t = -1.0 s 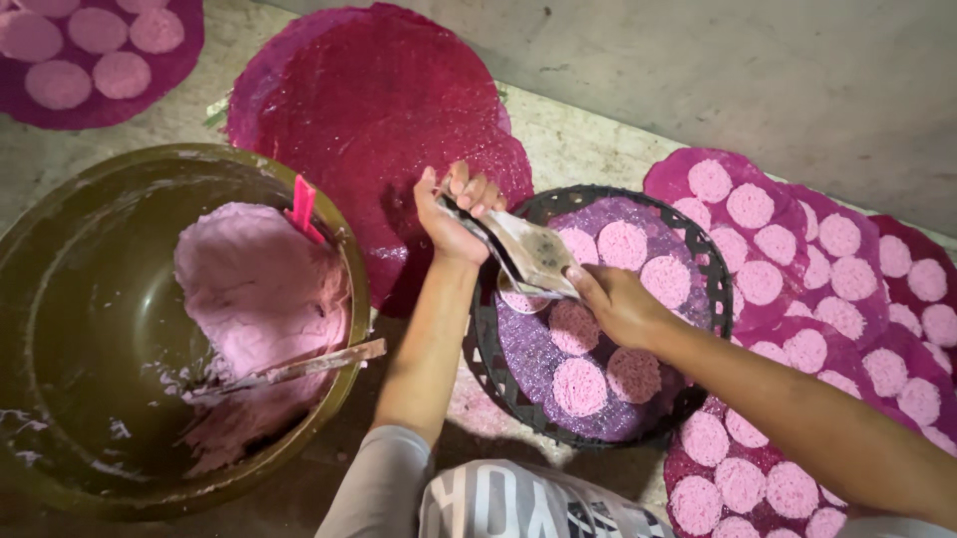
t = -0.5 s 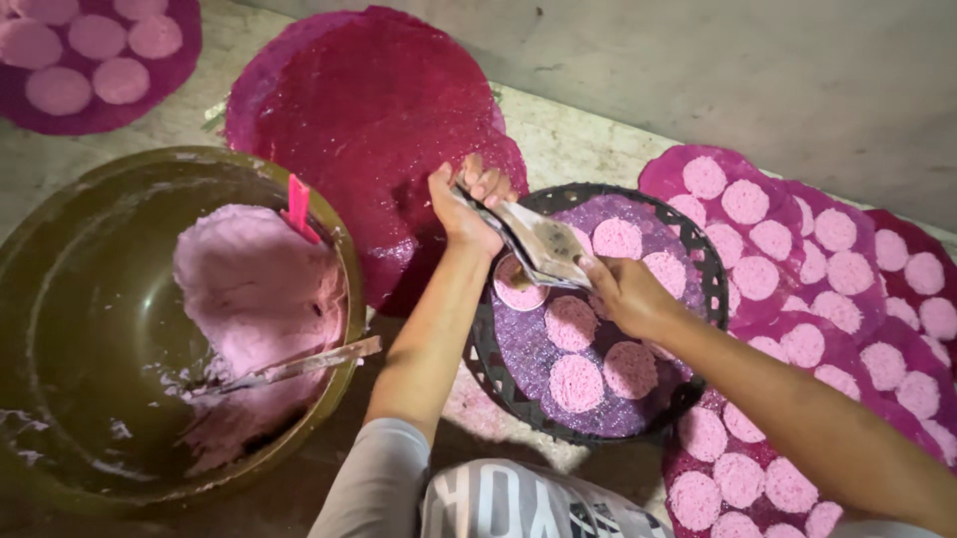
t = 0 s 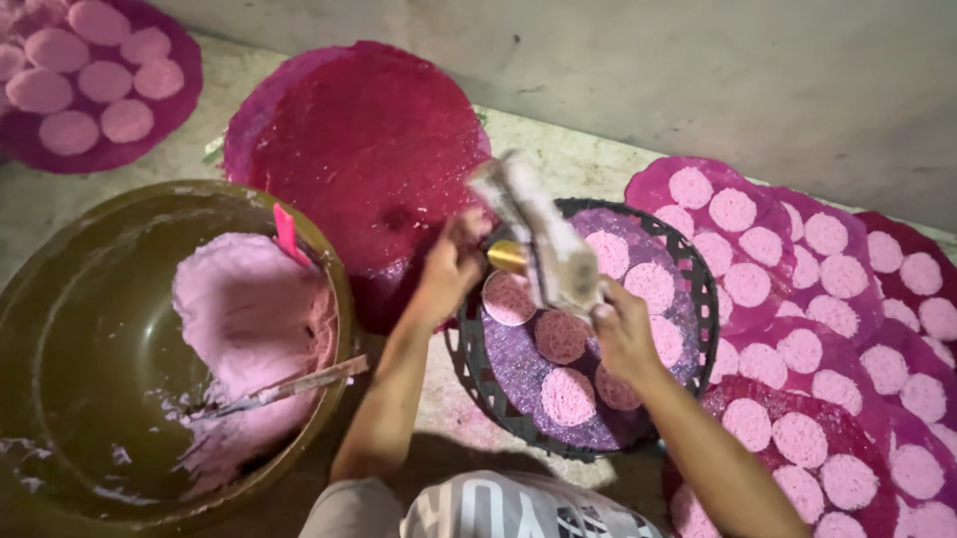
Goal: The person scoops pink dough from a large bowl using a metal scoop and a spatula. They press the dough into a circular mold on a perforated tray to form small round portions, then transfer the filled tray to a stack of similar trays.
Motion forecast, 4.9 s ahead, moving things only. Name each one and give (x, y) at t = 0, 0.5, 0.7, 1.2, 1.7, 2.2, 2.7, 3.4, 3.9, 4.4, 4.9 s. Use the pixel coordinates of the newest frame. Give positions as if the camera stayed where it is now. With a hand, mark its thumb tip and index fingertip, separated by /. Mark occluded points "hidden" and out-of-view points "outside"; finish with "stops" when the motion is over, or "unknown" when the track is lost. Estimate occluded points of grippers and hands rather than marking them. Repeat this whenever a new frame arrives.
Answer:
wooden dough press with brass nozzle: (535, 232) (613, 228) (469, 192) (394, 186) stops
white ring mold: (508, 296) (454, 317) (422, 392) (419, 411) (413, 393) (408, 378) stops
purple mesh sheet with pink dough rounds: (589, 326) (589, 326) (589, 326) (589, 326) (589, 326) (597, 313) (592, 314) (592, 328) (756, 405) (786, 523) (792, 508)
left hand: (494, 242)/(479, 222) (472, 358)/(423, 283) (441, 424)/(400, 350) (448, 411)/(440, 375) (532, 240)/(529, 218) (534, 230)/(518, 229) (527, 243)/(523, 234) (518, 267)/(512, 262) (668, 325)/(682, 317) (730, 442)/(737, 430) (752, 434)/(759, 419)
right hand: (603, 305)/(577, 300) (624, 320)/(617, 296) (495, 265)/(533, 202) (556, 288)/(577, 254) (699, 352)/(715, 335) (711, 346)/(719, 345) (711, 350)/(723, 347) (709, 344)/(718, 340) (943, 453)/(927, 453) outside outside

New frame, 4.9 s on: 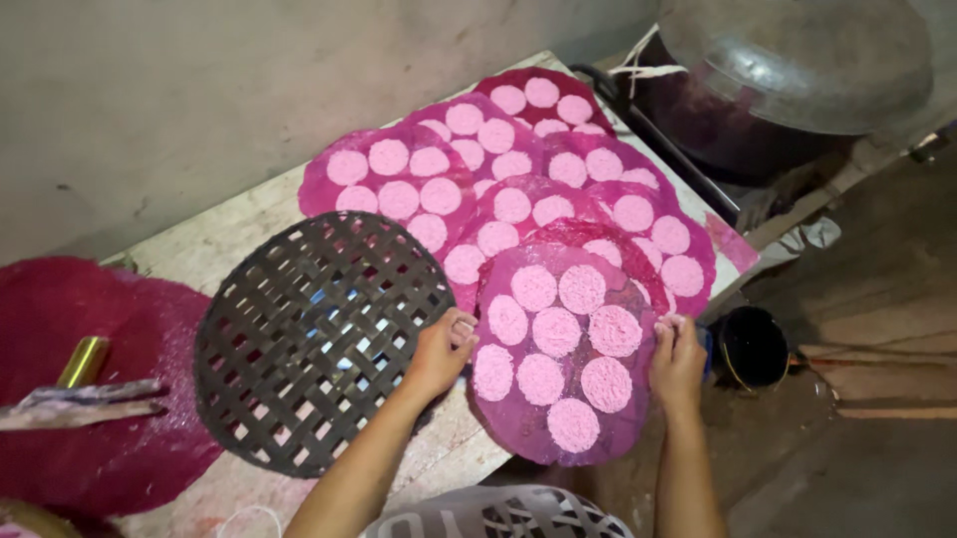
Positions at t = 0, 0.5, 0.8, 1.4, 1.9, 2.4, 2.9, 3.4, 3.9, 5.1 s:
wooden dough press with brass nozzle: (69, 408) (69, 408) (69, 408) (69, 408) (69, 408) (69, 408) (69, 408) (69, 408) (69, 408) outside
purple mesh sheet with pink dough rounds: (562, 351) (653, 271) (652, 246) (634, 276) stops
black woven perforated tray: (325, 342) (325, 342) (325, 342) (308, 343) (319, 372) (306, 390) (284, 356) (345, 462) (277, 520) (277, 520)
left hand: (477, 340)/(472, 325) (562, 247)/(562, 232) (574, 218)/(573, 206) (235, 380)/(211, 363) outside (259, 519)/(252, 487) outside/(219, 516) outside outside outside
right hand: (664, 323)/(665, 321) (764, 236)/(765, 235) (752, 217)/(752, 216) (538, 358)/(529, 348) (403, 401)/(402, 384) (435, 399)/(406, 386) (388, 364)/(372, 362) (494, 399)/(487, 384) (101, 500)/(67, 462) outside

